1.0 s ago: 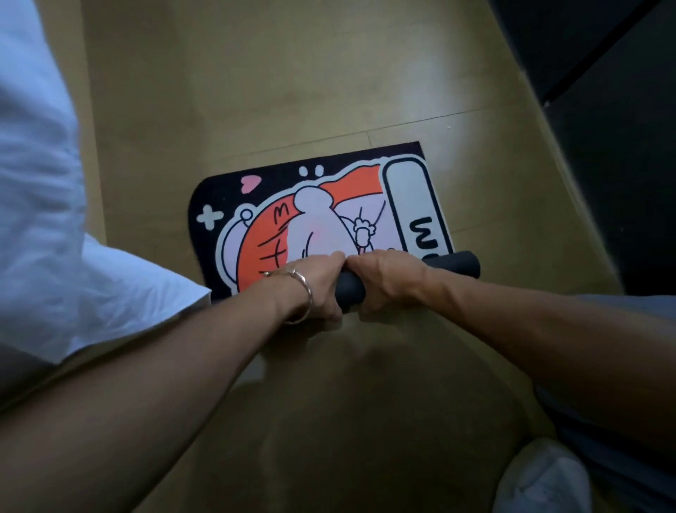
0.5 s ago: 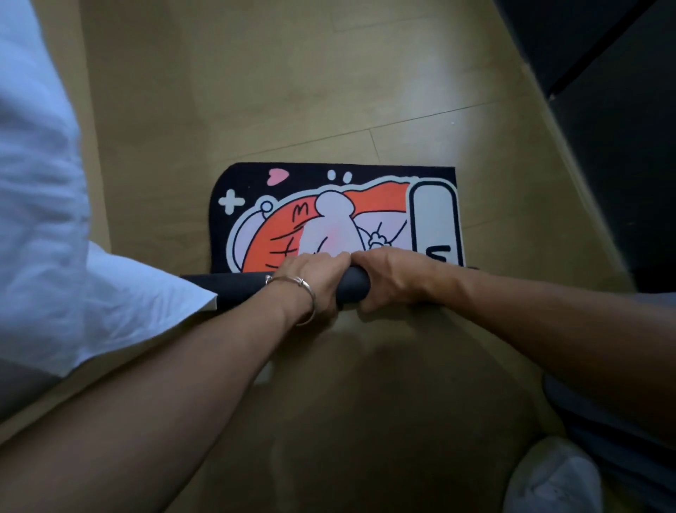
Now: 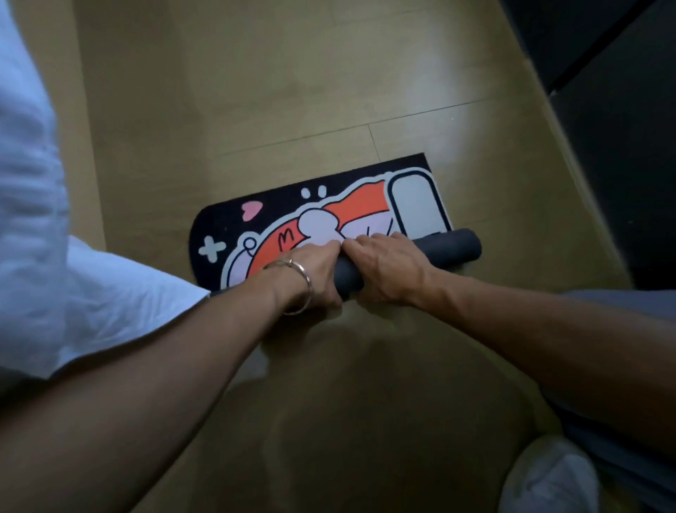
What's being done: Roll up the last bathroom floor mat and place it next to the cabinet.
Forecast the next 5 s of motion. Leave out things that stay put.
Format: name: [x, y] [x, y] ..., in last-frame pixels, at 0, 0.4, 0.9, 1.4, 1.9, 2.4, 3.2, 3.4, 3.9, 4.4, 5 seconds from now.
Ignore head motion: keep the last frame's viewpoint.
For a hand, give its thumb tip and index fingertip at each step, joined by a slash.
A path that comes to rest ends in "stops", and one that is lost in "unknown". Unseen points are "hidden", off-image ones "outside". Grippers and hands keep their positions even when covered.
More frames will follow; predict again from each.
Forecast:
cartoon floor mat with dark gray backing: [330, 241] [343, 253] [347, 263] [347, 269] [353, 257] [352, 241] [336, 183] [329, 159] [323, 161] [348, 169] [427, 157]
left hand: [341, 302]/[337, 258] [345, 304]/[344, 259] [340, 297]/[344, 252] [343, 300]/[339, 258] [347, 281]/[347, 245] [376, 271]/[366, 254] [340, 135]/[321, 174] [331, 122]/[315, 158] [315, 106]/[295, 129] [348, 129]/[316, 139] [417, 129]/[400, 130]
right hand: [351, 289]/[340, 249] [362, 299]/[348, 258] [359, 293]/[346, 249] [352, 277]/[339, 238] [359, 256]/[349, 223] [357, 245]/[346, 211] [349, 172]/[358, 131] [317, 224]/[339, 168] [322, 247]/[332, 181] [351, 258]/[367, 172] [427, 227]/[457, 147]

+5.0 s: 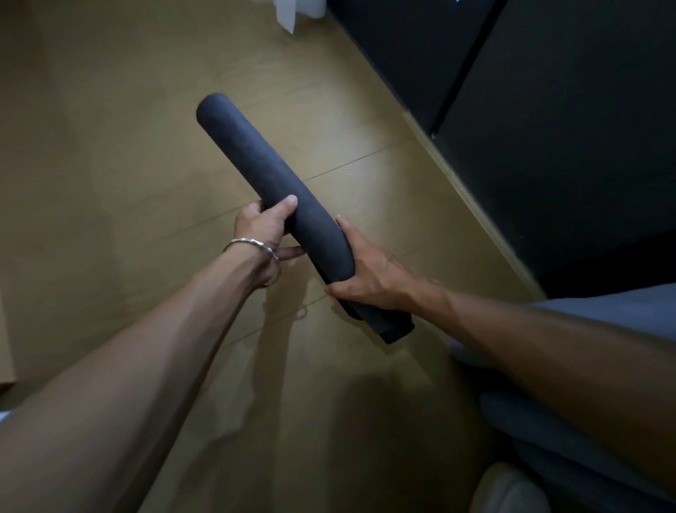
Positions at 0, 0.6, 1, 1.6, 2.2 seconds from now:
cartoon floor mat with dark gray backing: [312, 222] [377, 220] [436, 207] [476, 197] [474, 200]
left hand: [295, 201]/[286, 201] [374, 215]/[361, 206] [430, 202]/[405, 187] [478, 211]/[446, 189] [473, 211]/[459, 205]
right hand: [323, 286]/[338, 208] [392, 279]/[403, 212] [443, 263]/[444, 202] [487, 248]/[482, 210] [484, 261]/[480, 247]

